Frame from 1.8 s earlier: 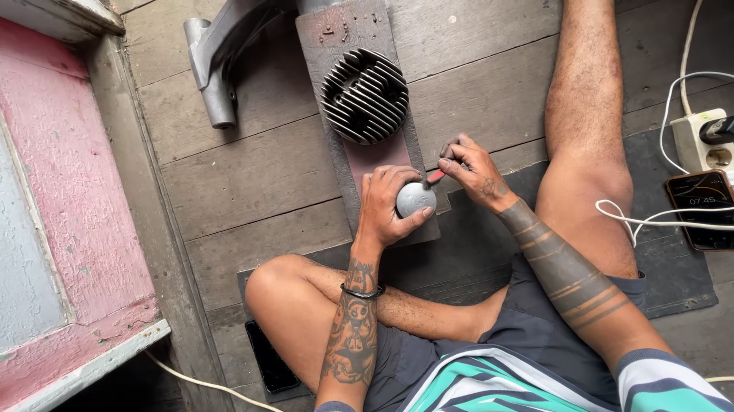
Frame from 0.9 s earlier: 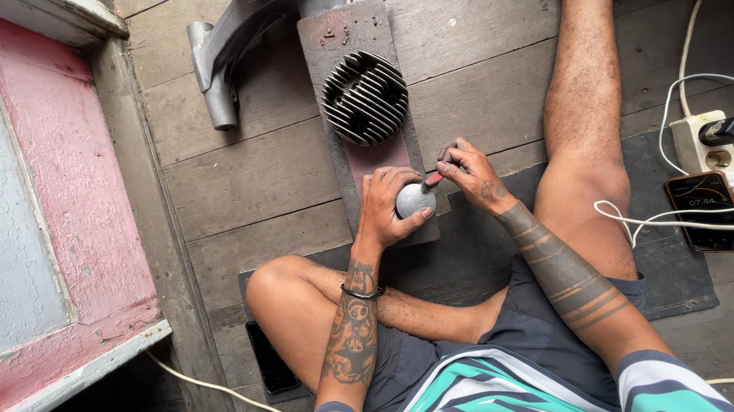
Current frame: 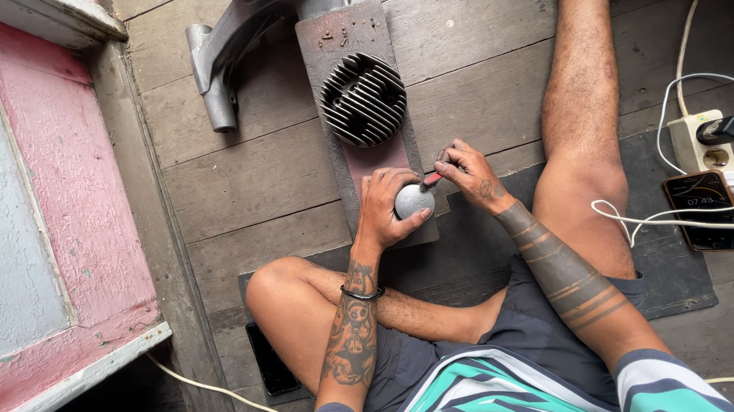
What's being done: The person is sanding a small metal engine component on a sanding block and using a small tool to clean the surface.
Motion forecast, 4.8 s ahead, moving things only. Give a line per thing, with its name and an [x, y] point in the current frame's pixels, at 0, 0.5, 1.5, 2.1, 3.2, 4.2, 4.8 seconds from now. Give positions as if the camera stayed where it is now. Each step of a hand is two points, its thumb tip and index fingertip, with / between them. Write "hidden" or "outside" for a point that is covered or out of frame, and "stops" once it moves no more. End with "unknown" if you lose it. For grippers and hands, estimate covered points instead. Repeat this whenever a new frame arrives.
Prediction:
left hand: [432, 214]/[420, 185] [432, 214]/[420, 185] [432, 214]/[421, 183] [432, 213]/[420, 184] [431, 228]/[407, 182] [424, 222]/[397, 182] [423, 222]/[399, 184]
right hand: [434, 163]/[446, 176] [434, 163]/[446, 177] [435, 162]/[447, 177] [437, 163]/[450, 174] [455, 166]/[468, 180] [441, 181]/[455, 193] [439, 174]/[456, 187]

